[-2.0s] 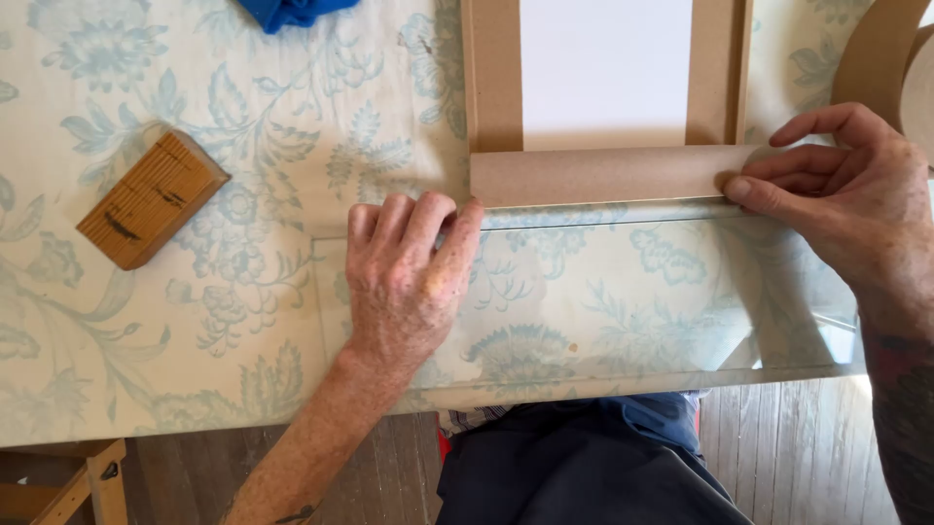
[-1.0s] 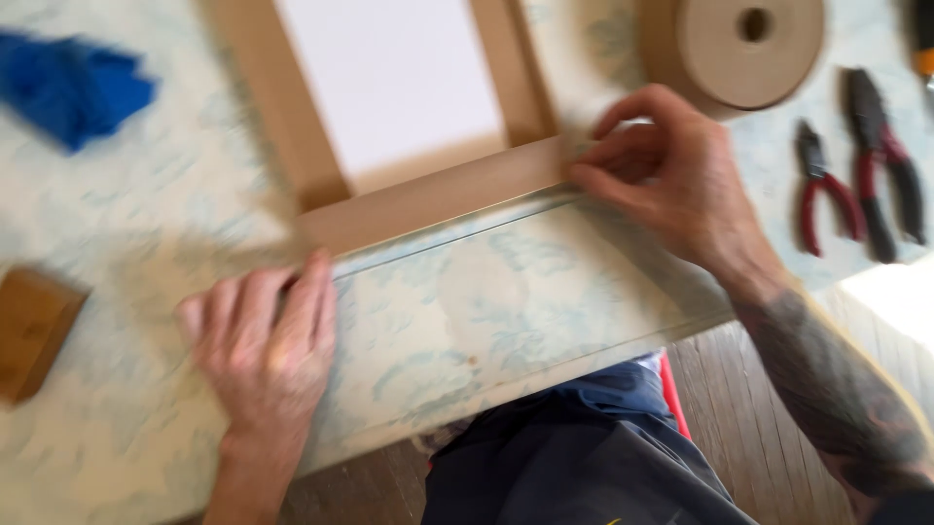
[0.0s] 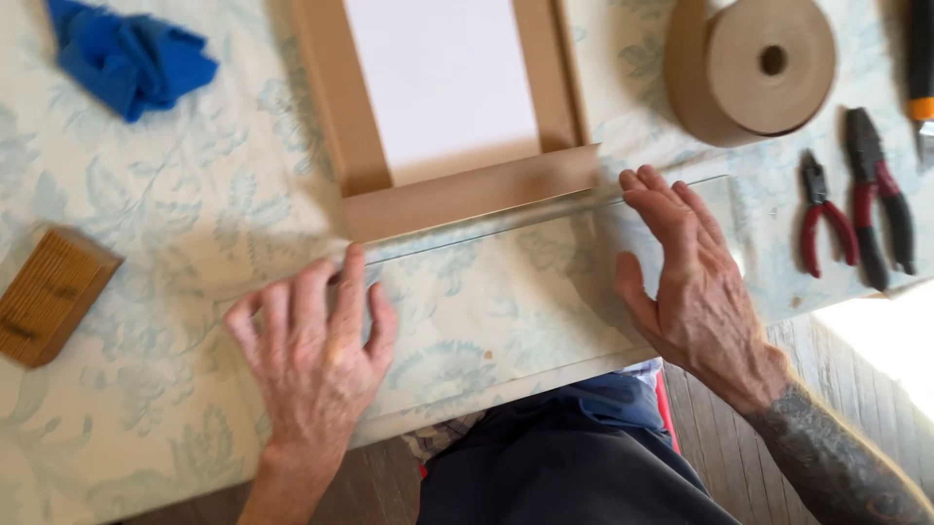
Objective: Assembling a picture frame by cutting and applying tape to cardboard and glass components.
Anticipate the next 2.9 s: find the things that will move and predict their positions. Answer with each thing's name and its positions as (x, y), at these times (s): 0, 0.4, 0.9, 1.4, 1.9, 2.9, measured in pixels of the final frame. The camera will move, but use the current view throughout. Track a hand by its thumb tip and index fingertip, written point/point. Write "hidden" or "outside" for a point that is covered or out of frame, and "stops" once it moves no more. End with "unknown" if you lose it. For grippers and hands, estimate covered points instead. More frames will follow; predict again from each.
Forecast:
left hand: (377, 277)/(352, 249) (387, 270)/(346, 202) (300, 93)/(270, 56) (324, 100)/(284, 32) (329, 115)/(283, 64) (370, 296)/(352, 239)
right hand: (629, 257)/(634, 194) (607, 229)/(606, 138) (562, 17)/outside (569, 10)/outside (574, 39)/outside (475, 312)/(447, 214)

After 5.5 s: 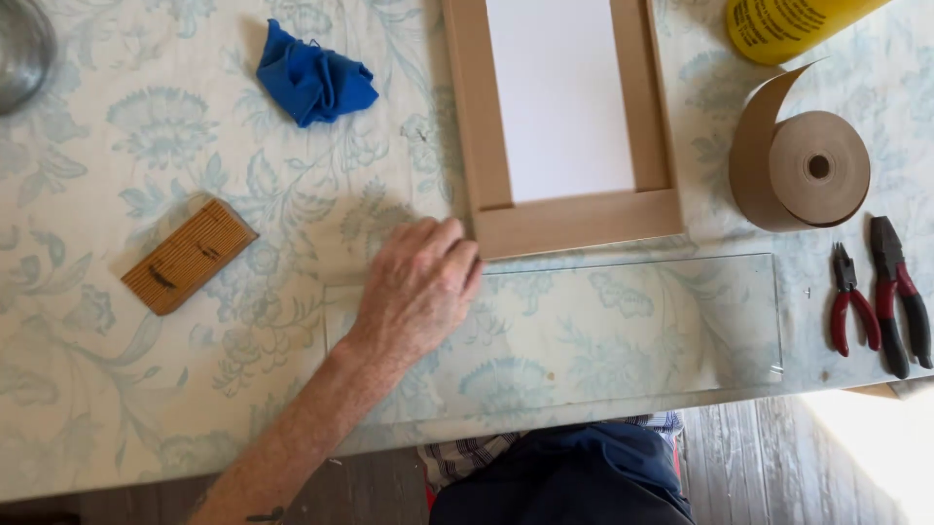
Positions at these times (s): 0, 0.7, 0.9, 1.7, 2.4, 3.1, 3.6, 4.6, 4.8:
black and yellow utility knife: hidden (524, 320) (516, 314) (513, 320) (515, 331) (523, 374) (667, 388) (716, 300) (715, 283)
left hand: (477, 261)/(466, 262) (489, 246)/(481, 218) (491, 250)/(479, 219) (472, 230)/(465, 235) (465, 234)/(470, 224) (461, 234)/(470, 221) (481, 245)/(464, 211) (675, 168)/(683, 160) (666, 168)/(682, 161)

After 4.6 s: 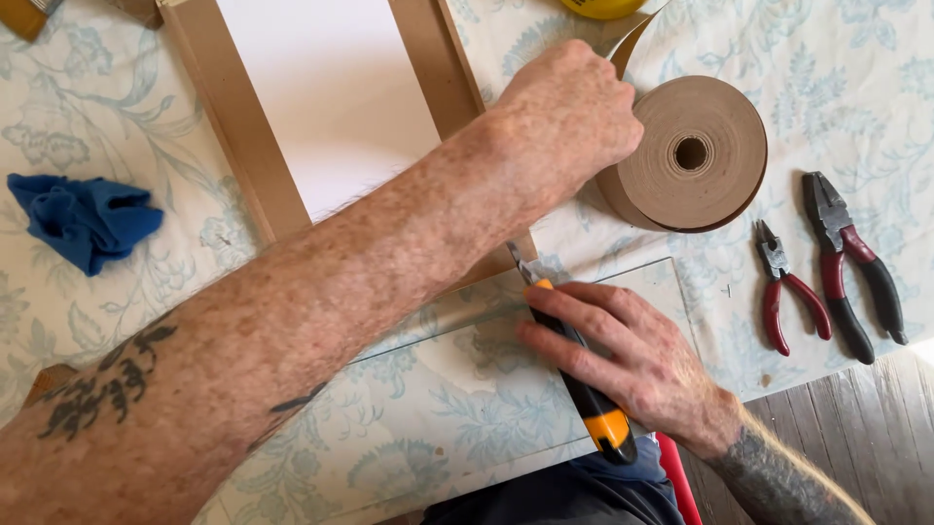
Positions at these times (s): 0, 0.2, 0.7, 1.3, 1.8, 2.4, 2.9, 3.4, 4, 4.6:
black and yellow utility knife: (582, 372) (576, 352) (576, 346) (568, 345) (560, 338) (560, 339) (560, 334) (565, 375) (572, 378) (573, 382)
left hand: (553, 170)/(563, 156) (546, 169)/(565, 154) (547, 174)/(581, 145) (575, 171)/(583, 138) (579, 167)/(587, 140) (574, 175)/(587, 141) (586, 178)/(598, 143) (513, 206)/(540, 141) (502, 185)/(524, 142) (515, 182)/(531, 155)
right hand: (568, 354)/(528, 325) (567, 337)/(523, 301) (568, 334)/(524, 294) (530, 320)/(526, 290) (531, 318)/(523, 283) (527, 320)/(524, 284) (531, 322)/(528, 281) (535, 359)/(524, 334) (545, 364)/(533, 338) (541, 366)/(531, 342)

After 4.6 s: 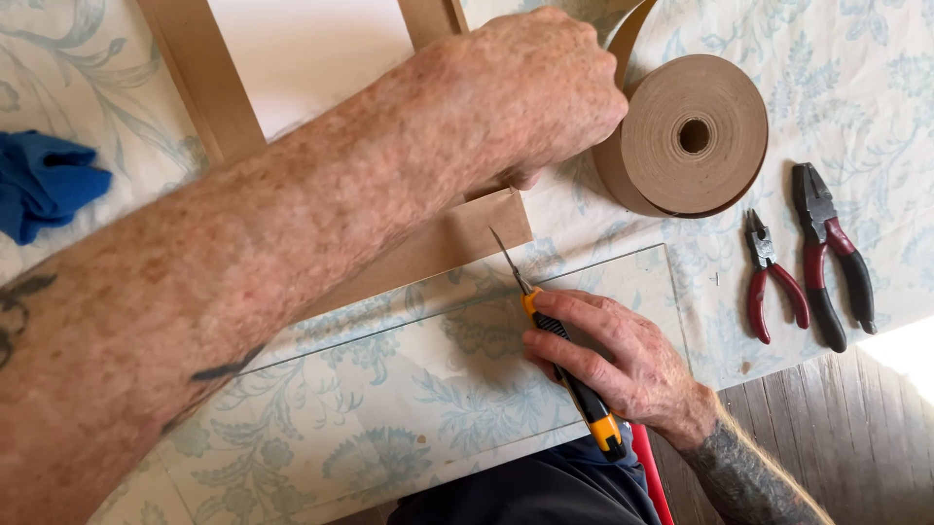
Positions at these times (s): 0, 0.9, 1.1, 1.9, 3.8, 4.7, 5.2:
black and yellow utility knife: (575, 375) (573, 387) (575, 388) (583, 383) (565, 324) (579, 374) outside
left hand: (518, 163)/(536, 134) (512, 163)/(514, 188) (513, 158)/(512, 189) (514, 196)/(519, 166) (614, 112)/(622, 100) (634, 95)/(634, 76) (511, 146)/(534, 121)
right hand: (540, 357)/(533, 332) (546, 372)/(532, 348) (549, 374)/(533, 350) (550, 360)/(538, 334) (538, 312)/(534, 272) (541, 362)/(544, 313) outside

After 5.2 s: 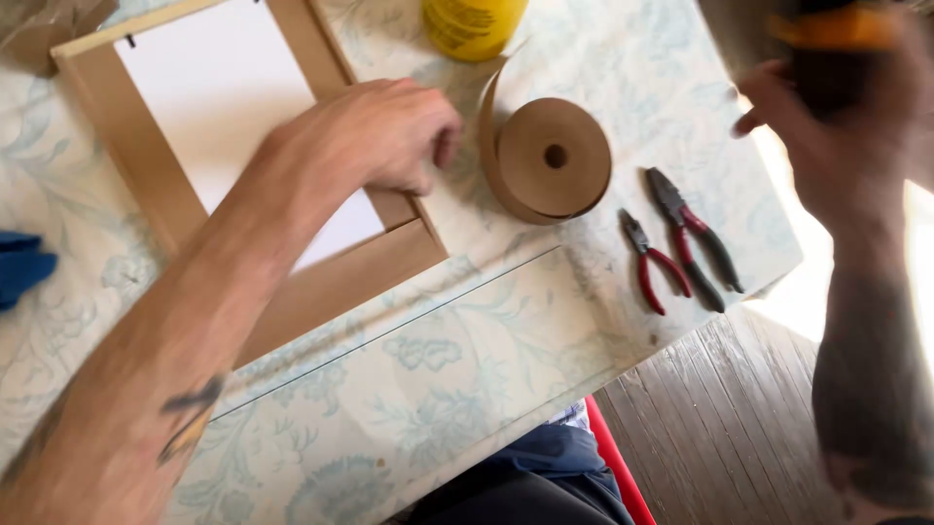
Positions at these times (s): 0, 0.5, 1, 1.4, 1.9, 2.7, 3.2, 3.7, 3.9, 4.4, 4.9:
strip of brown paper tape: (333, 290) (333, 290) (309, 290) (295, 295) (303, 295) (329, 297) (315, 307) (335, 285) (325, 302) (326, 302) (309, 308)
black and yellow utility knife: (835, 44) (607, 95) stops
left hand: (412, 189)/(429, 169) (259, 360)/(217, 357) (244, 354)/(225, 376) (246, 348)/(231, 368) (218, 370)/(235, 351) (222, 377)/(244, 388) (216, 374)/(244, 390) (230, 372)/(228, 375) (218, 372)/(236, 389) (239, 366)/(235, 380) (254, 359)/(244, 370)
right hand: (737, 79)/(761, 64) (595, 150)/(599, 133) (427, 267)/(426, 252) (349, 312)/(333, 297) (392, 288)/(384, 277) (439, 280)/(438, 267) (377, 313)/(372, 301) (319, 334)/(314, 328) (421, 291)/(415, 280) (442, 284)/(437, 266) (344, 310)/(358, 307)

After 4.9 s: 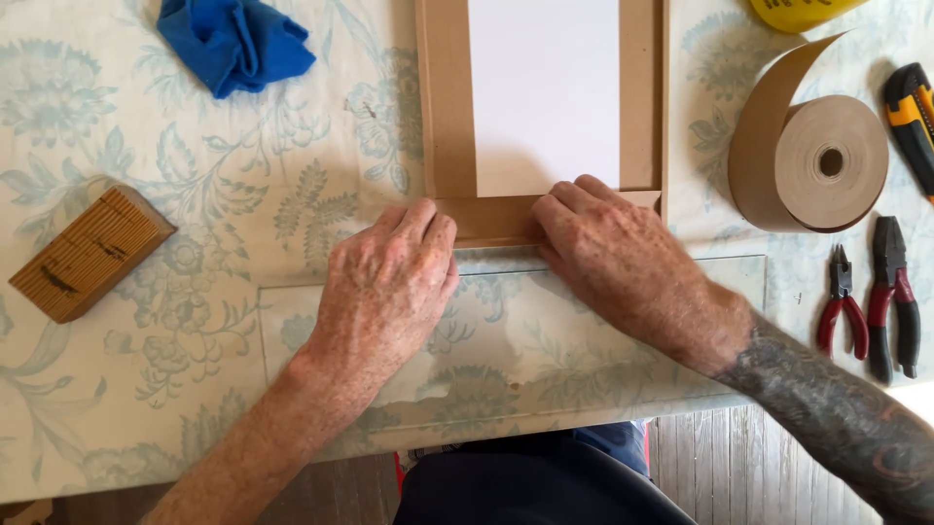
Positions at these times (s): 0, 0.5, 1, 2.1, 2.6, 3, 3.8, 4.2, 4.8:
small wooden block: (93, 252) (93, 252) (121, 257) (505, 210) (495, 148) (396, 192) (522, 234) (543, 206) (598, 202)
left hand: (435, 247)/(432, 253) (410, 253)/(391, 231) (186, 295)/(117, 227) (446, 242)/(439, 249) (440, 251)/(425, 254) (432, 256)/(434, 250) (445, 267)/(436, 247) (492, 265)/(514, 201) (571, 234)/(615, 205)
right hand: (539, 237)/(552, 239) (524, 241)/(523, 239) (592, 282)/(585, 243) (537, 249)/(504, 218) (531, 217)/(517, 132) (448, 245)/(418, 168) (551, 273)/(505, 230) (582, 244)/(559, 188) (653, 251)/(718, 143)

